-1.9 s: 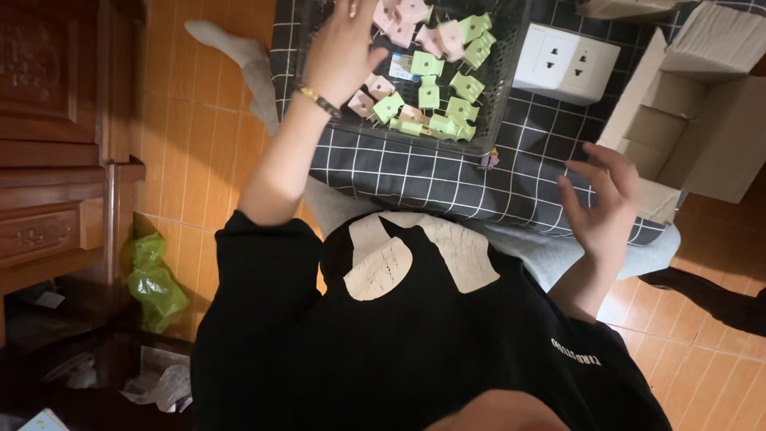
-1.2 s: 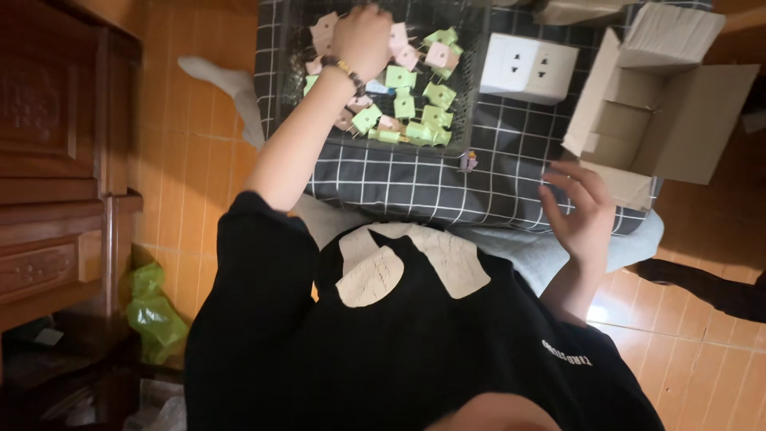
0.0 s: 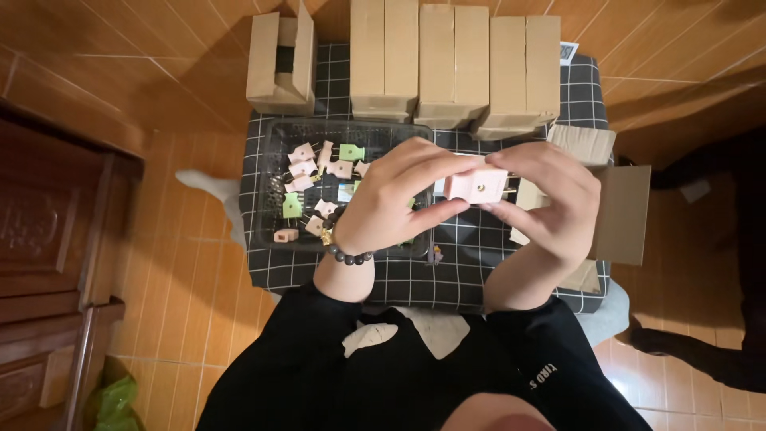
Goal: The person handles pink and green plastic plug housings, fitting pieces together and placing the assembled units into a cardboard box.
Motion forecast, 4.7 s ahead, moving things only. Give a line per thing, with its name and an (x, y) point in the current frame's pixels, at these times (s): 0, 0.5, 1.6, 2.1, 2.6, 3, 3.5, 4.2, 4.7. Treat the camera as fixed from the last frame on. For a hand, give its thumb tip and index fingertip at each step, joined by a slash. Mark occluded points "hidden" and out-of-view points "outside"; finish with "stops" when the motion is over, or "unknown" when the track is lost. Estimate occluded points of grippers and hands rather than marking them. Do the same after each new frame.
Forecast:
pink plastic plug: (478, 186) (484, 169) (474, 173) (471, 173) (476, 180) (481, 187) (467, 177) (473, 181) (470, 166)
left hand: (465, 206)/(469, 163) (454, 177)/(456, 144) (450, 162)/(456, 135) (444, 166)/(445, 141) (449, 195)/(444, 155) (455, 195)/(439, 188) (464, 199)/(463, 152) (465, 190)/(469, 153) (477, 192)/(470, 144)
right hand: (475, 204)/(492, 165) (483, 185)/(502, 151) (475, 202)/(488, 173) (478, 194)/(492, 160) (491, 210)/(496, 155) (500, 202)/(482, 175) (475, 201)/(488, 176) (478, 203)/(501, 166) (477, 188)/(497, 135)

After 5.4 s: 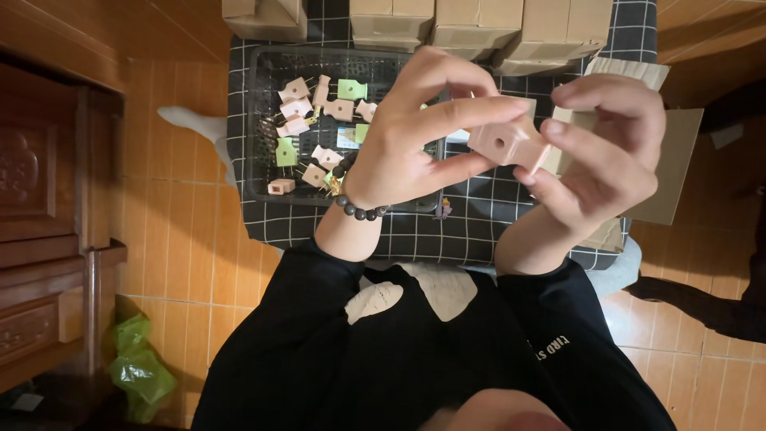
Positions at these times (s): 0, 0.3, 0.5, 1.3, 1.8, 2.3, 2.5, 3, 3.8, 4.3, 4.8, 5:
pink plastic plug: (507, 142) (506, 136) (504, 142) (505, 139) (509, 137) (512, 127) (503, 123) (505, 130) (487, 143) (500, 136) (486, 141) (490, 140)
left hand: (507, 146)/(512, 108) (500, 154)/(491, 93) (497, 187)/(484, 112) (495, 165)/(495, 103) (506, 156)/(514, 97) (494, 159)/(487, 92) (492, 150)/(486, 94) (502, 150)/(503, 106) (491, 181)/(486, 111) (501, 159)/(500, 110) (486, 151)/(485, 115) (494, 159)/(494, 116)
right hand: (522, 169)/(545, 127) (526, 159)/(541, 113) (523, 175)/(531, 119) (520, 159)/(544, 119) (503, 162)/(529, 143) (521, 149)/(550, 110) (513, 133)/(533, 95) (506, 148)/(509, 89) (516, 170)/(510, 125) (502, 169)/(527, 120) (509, 155)/(512, 103) (503, 150)/(507, 94)

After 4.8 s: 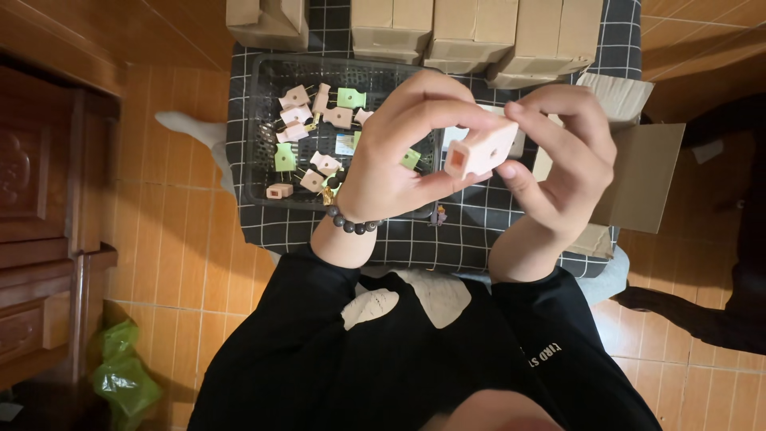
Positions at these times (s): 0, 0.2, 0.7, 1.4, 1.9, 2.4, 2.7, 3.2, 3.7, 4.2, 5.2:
pink plastic plug: (483, 148) (487, 147) (491, 150) (490, 155) (493, 150) (491, 167) (478, 165) (480, 153) (479, 150) (507, 100) hidden
left hand: (483, 158)/(483, 124) (491, 165)/(492, 125) (490, 147)/(496, 120) (488, 198)/(480, 130) (492, 174)/(483, 117) (496, 184)/(492, 139) (485, 188)/(482, 137) (492, 169)/(490, 114) (487, 176)/(482, 127) (511, 126)/(512, 85) (486, 114)/(478, 120)
right hand: (505, 162)/(508, 114) (499, 157)/(504, 105) (518, 164)/(532, 135) (505, 187)/(518, 139) (509, 163)/(532, 132) (504, 167)/(517, 131) (492, 164)/(520, 121) (512, 170)/(533, 128) (515, 165)/(521, 132) (447, 207)/(454, 179) (449, 196)/(467, 155)

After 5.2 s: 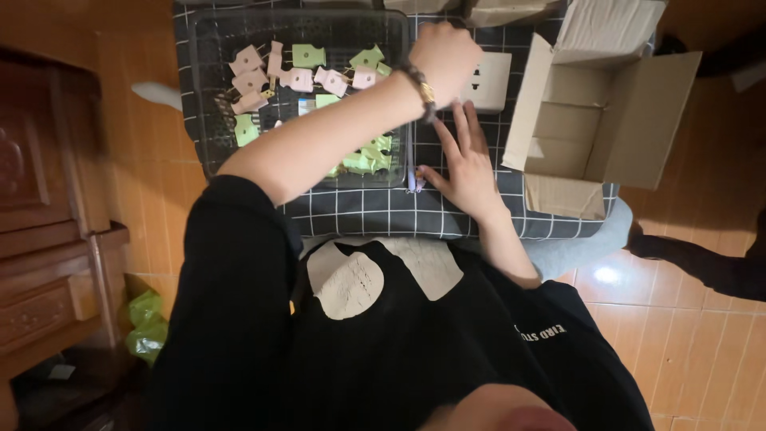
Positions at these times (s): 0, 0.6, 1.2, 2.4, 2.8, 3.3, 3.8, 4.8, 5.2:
pink plastic plug: hidden hidden hidden (476, 63) (450, 56) hidden hidden (427, 184) (433, 239)
left hand: (457, 69)/(448, 76) (453, 82)/(450, 56) (466, 72)/(477, 85) (487, 77)/(478, 74) (436, 64)/(419, 69) (449, 64)/(456, 65) (458, 65)/(458, 76) (422, 200)/(448, 154) (423, 246)/(428, 188)
right hand: (417, 168)/(431, 121) (433, 157)/(456, 114) (434, 158)/(442, 132) (453, 148)/(458, 140) (450, 150)/(455, 140) (449, 145)/(454, 135) (446, 144)/(449, 133) (433, 187)/(429, 165) (435, 245)/(439, 219)

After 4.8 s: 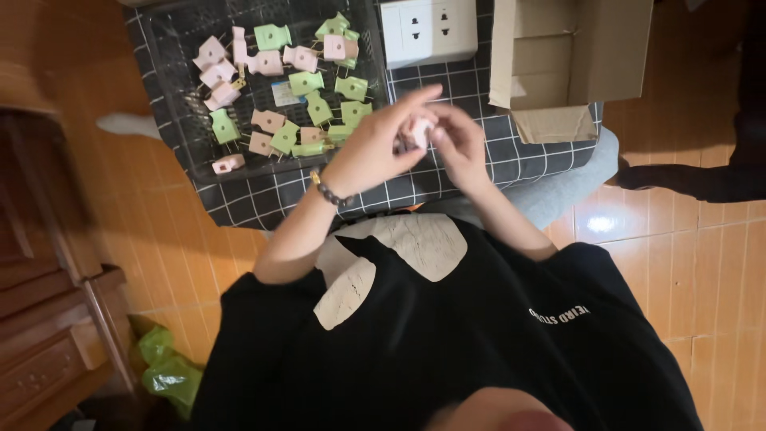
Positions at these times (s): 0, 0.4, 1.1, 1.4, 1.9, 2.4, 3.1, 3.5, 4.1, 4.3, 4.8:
pink plastic plug: (420, 132) (438, 183) (519, 18) (514, 19) (503, 28) stops
left hand: (418, 151)/(436, 92) (429, 194)/(424, 132) (417, 199)/(427, 182) (416, 206)/(423, 195) (228, 231)/(234, 226) (218, 207)/(219, 218) (173, 217)/(186, 209) (158, 212)/(171, 222) (137, 221)/(155, 222) (142, 215)/(138, 223) (330, 85)/(333, 50)
right hand: (428, 133)/(419, 113) (442, 188)/(441, 161) (517, 18)/(523, 16) (513, 14)/(525, 9) (577, 60)/(569, 60) (559, 77)/(551, 82) (521, 100)/(519, 109) (524, 108)/(520, 117) (498, 113)/(496, 122) (480, 122)/(479, 129) (409, 165)/(412, 165)

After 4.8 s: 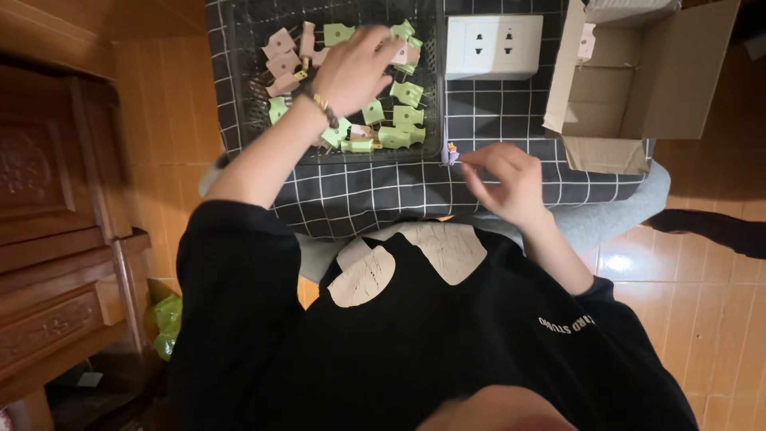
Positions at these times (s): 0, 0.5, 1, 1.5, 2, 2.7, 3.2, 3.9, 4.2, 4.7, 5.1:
pink plastic plug: (406, 54) (428, 68) (478, 101) (484, 63) (483, 57) (476, 53) (471, 63) (459, 44) (465, 41) (450, 37) (474, 46)
left hand: (389, 80)/(399, 46) (390, 36)/(369, 11) (465, 121)/(444, 65) (465, 108)/(453, 36) (469, 98)/(453, 20) (467, 74)/(455, 9) (481, 84)/(472, 33) (464, 87)/(433, 37) (469, 83)/(445, 24) (459, 57)/(448, 16) (481, 79)/(473, 16)
right hand: (461, 166)/(462, 166) (469, 116)/(464, 116) (508, 114)/(527, 78) (507, 98)/(519, 41) (503, 92)/(522, 37) (499, 92)/(521, 37) (466, 53)/(474, 15) (493, 73)/(486, 46) (491, 77)/(493, 40) (487, 93)/(515, 4) (465, 88)/(484, 31)

